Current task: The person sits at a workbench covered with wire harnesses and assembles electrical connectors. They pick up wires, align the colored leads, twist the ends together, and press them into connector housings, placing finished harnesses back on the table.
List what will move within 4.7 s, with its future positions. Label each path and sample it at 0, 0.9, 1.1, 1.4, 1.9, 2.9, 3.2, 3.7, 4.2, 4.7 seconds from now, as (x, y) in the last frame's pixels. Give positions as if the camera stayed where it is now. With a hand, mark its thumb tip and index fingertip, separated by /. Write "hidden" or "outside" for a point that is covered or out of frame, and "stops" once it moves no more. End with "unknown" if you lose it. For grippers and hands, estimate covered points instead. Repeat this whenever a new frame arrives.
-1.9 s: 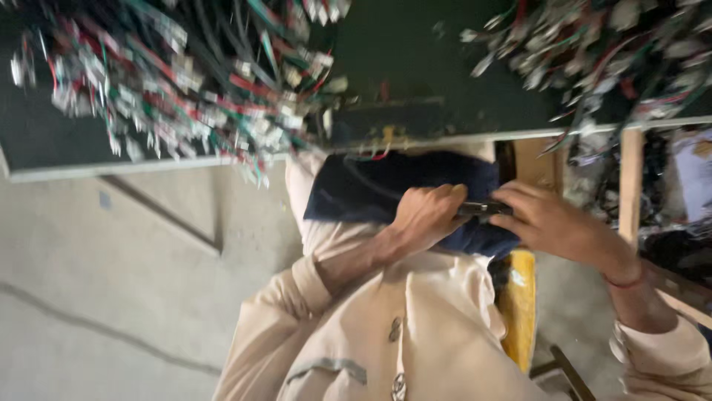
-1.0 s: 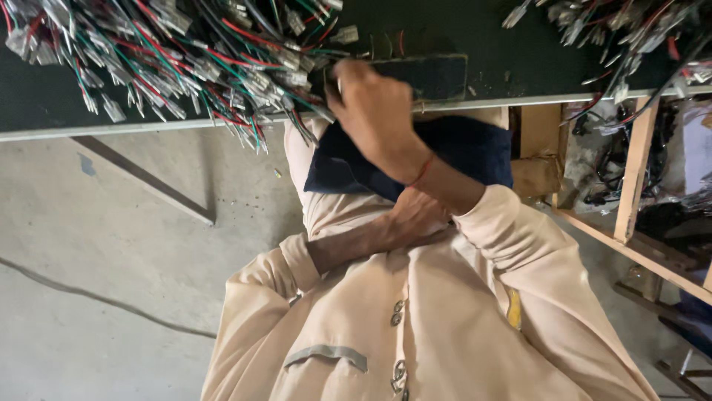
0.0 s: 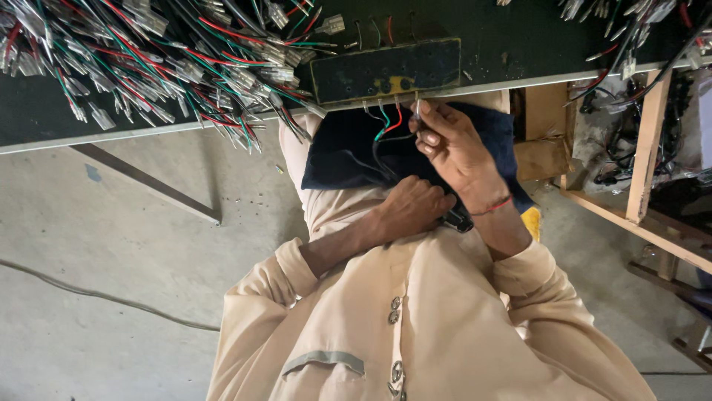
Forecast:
black wire harness with switch barrel: (385, 169) (393, 172) (388, 173) (390, 174) (386, 172) (382, 161) (388, 153) (389, 165) (387, 160) (386, 157)
left hand: (444, 213)/(447, 203) (455, 219)/(462, 205) (450, 220)/(453, 206) (451, 217)/(456, 208) (447, 220)/(454, 206) (455, 216)/(459, 202) (474, 198)/(465, 187) (471, 190)/(461, 186) (464, 197)/(465, 183) (468, 192)/(464, 184)
right hand: (415, 88)/(404, 94) (429, 110)/(414, 109) (426, 117)/(411, 111) (430, 121)/(414, 112) (424, 107)/(410, 106) (479, 187)/(471, 154) (481, 210)/(499, 195) (504, 197)/(511, 190) (499, 199)/(514, 193) (494, 192)/(511, 194)

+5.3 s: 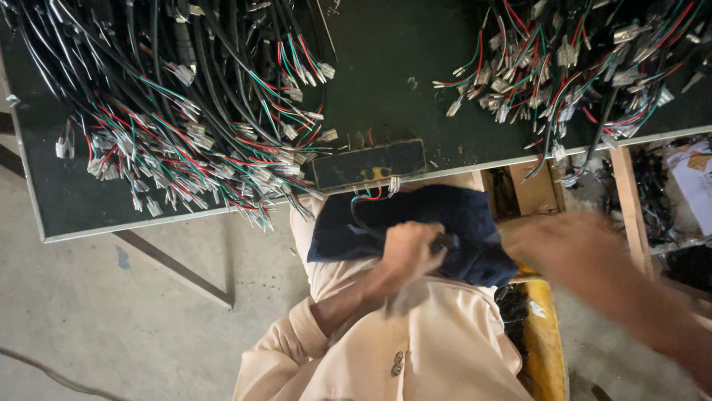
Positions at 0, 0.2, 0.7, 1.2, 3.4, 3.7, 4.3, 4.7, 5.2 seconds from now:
black wire harness with colored leads: hidden hidden hidden hidden hidden (374, 230) (410, 226) (403, 184) (370, 146)
metal key with black head: hidden (556, 203) (463, 231) (450, 226) hidden hidden hidden hidden hidden
left hand: (447, 246)/(440, 244) (464, 245)/(447, 246) (449, 260)/(441, 254) (447, 258)/(444, 247) (371, 262)/(378, 242) (354, 319)/(376, 289) (384, 242)/(390, 225) (390, 195)/(409, 205) (362, 161)/(387, 169)
right hand: (519, 244)/(515, 226) (534, 231)/(526, 193) (468, 249)/(447, 217) (459, 250)/(438, 220) unknown

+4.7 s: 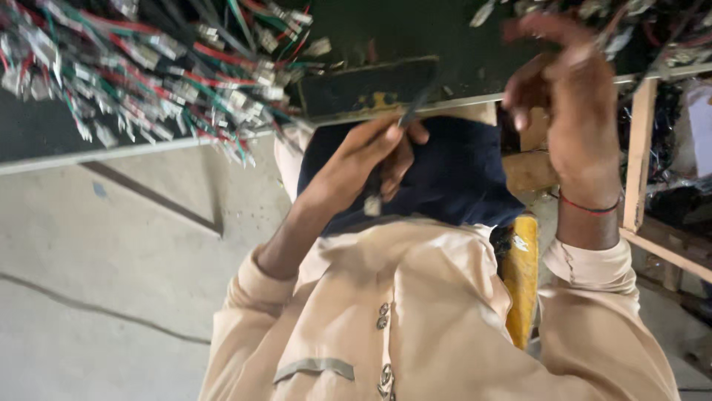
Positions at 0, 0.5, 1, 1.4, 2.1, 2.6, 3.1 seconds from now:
black wire harness with colored leads: (409, 114) (372, 61) (440, 104) (489, 123) (474, 131) (514, 132) (404, 91)
left hand: (393, 128)/(414, 140) (362, 82)/(392, 94) (410, 141)/(422, 143) (435, 168)/(452, 150) (433, 161)/(435, 149) (437, 170)/(436, 168) (419, 109)/(424, 112)
right hand: (560, 65)/(517, 53) (465, 99)/(430, 106) (465, 95)/(440, 79) (578, 79)/(520, 61) (571, 78)/(518, 77) (669, 53)/(602, 60) (436, 150)/(414, 118)

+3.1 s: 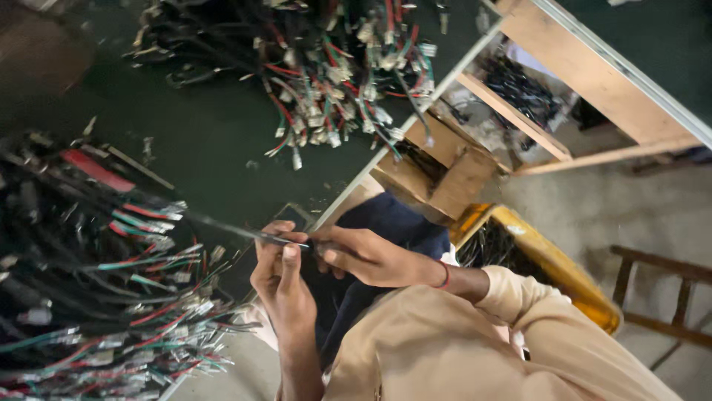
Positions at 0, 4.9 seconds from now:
left hand: (292, 245)/(302, 239) (330, 263)/(319, 252)

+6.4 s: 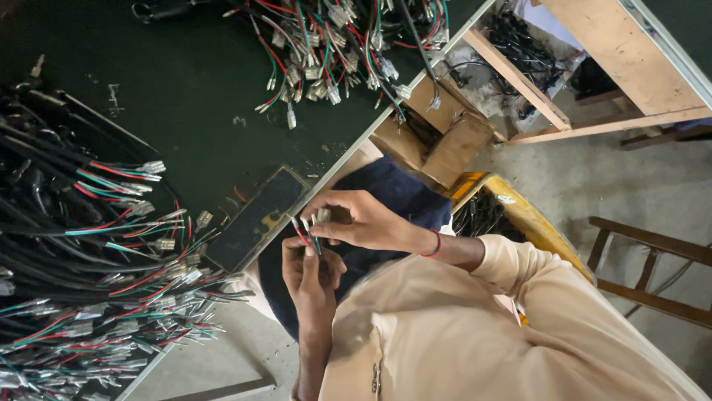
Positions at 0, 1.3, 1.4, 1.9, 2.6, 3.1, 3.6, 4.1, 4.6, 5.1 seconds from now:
black wire harness with colored leads: (314, 247) (331, 239) (333, 244) (333, 246) (329, 246) (327, 249) (344, 247) stops
left hand: (308, 247)/(314, 245) (335, 239)/(324, 238) (324, 241)/(312, 235) (308, 234)/(316, 231) (297, 229)/(310, 219) (292, 236)/(314, 219) (302, 240)/(311, 226) (314, 232)/(322, 228) (315, 227)/(315, 226) (310, 230)/(315, 227)
right hand: (314, 229)/(304, 216) (332, 215)/(318, 209) (331, 208)/(322, 208) (301, 203)/(307, 208) (294, 203)/(299, 209) (297, 202)/(304, 209) (307, 201)/(313, 209) (306, 202)/(316, 212) (306, 200)/(313, 209) (300, 198)/(309, 207)

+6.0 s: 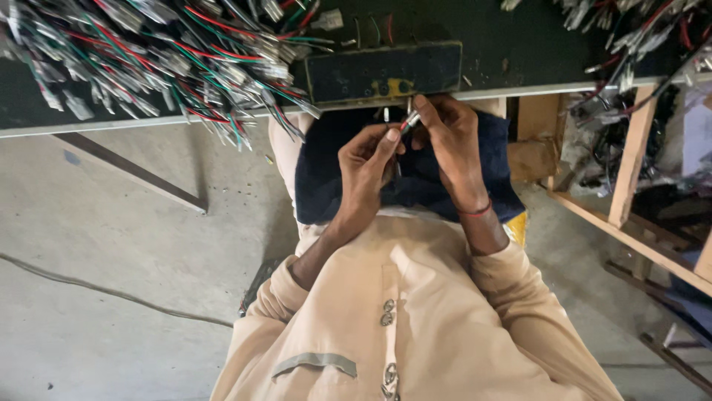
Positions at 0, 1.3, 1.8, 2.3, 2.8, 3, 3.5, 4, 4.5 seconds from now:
left hand: (394, 135)/(402, 133) (397, 114)/(393, 121) (392, 111)/(395, 119) (390, 114)/(392, 119) (393, 113)/(392, 118) (392, 112)/(391, 117) (373, 125)/(376, 125) (374, 126)/(375, 110) (383, 117)/(386, 121)
right hand: (416, 94)/(411, 107) (413, 86)/(407, 97) (412, 91)/(405, 106) (411, 90)/(405, 103) (412, 91)/(406, 107) (412, 94)/(405, 109) (387, 113)/(383, 115) (388, 102)/(380, 107) (389, 111)/(384, 115)

